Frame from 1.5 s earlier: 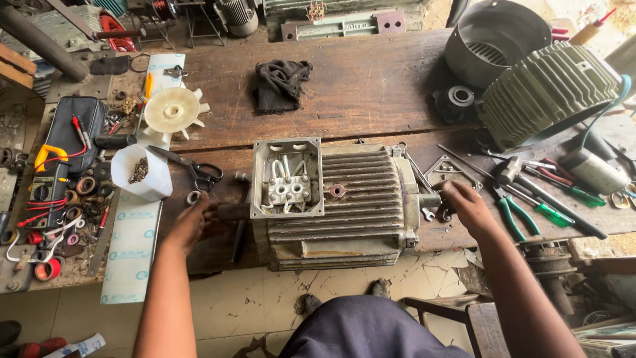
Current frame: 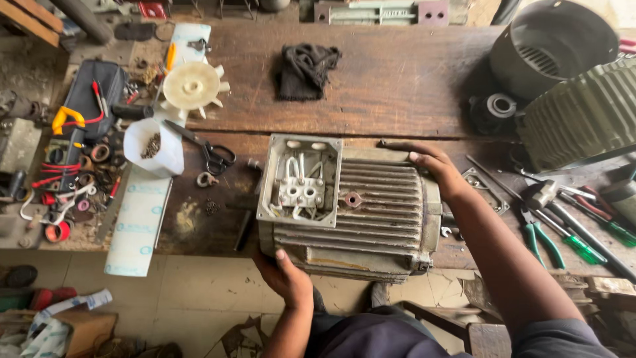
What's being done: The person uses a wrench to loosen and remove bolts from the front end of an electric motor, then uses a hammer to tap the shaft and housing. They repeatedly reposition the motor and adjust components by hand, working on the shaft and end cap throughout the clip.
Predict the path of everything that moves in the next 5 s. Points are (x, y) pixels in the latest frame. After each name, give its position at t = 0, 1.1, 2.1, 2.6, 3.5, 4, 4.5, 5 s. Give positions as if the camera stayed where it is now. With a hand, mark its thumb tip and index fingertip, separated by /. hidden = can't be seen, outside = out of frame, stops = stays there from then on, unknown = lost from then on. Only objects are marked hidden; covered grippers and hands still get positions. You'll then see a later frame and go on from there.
grey finned electric motor with open terminal box: (346, 211) (365, 181) (349, 202) (347, 211) (354, 213) stops
small silver open-end wrench: (445, 232) (445, 232) (445, 232) (436, 217) (416, 302) (374, 301) stops
left hand: (280, 249)/(259, 235) (299, 184)/(299, 176) (277, 187)/(291, 186) (257, 205)/(271, 200) (309, 288)/(318, 286) (334, 284)/(339, 283) stops
right hand: (415, 157)/(397, 147) (424, 154)/(396, 154) (412, 213)/(405, 193) (423, 237)/(427, 223) (403, 306)/(398, 298) (370, 292)/(373, 295) (376, 283)/(370, 288) (373, 288)/(370, 283)

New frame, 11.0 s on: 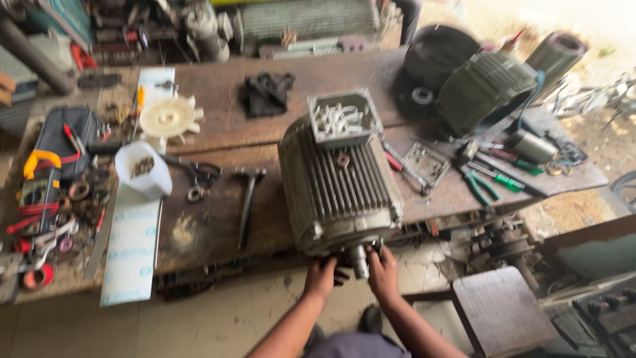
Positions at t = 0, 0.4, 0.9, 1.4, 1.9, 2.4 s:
small silver open-end wrench: (377, 247) (388, 248) (374, 254) (379, 243) (388, 240) (382, 237)
left hand: (336, 257)/(342, 257) (342, 260)/(347, 265) (344, 252)/(349, 255) (346, 248)/(357, 251) (344, 248)/(352, 252) (341, 252)/(348, 257)
right hand: (371, 247)/(367, 246) (378, 249)/(371, 252) (375, 256)/(381, 250) (381, 239)/(378, 248) (379, 240)/(374, 247) (370, 241)/(367, 247)

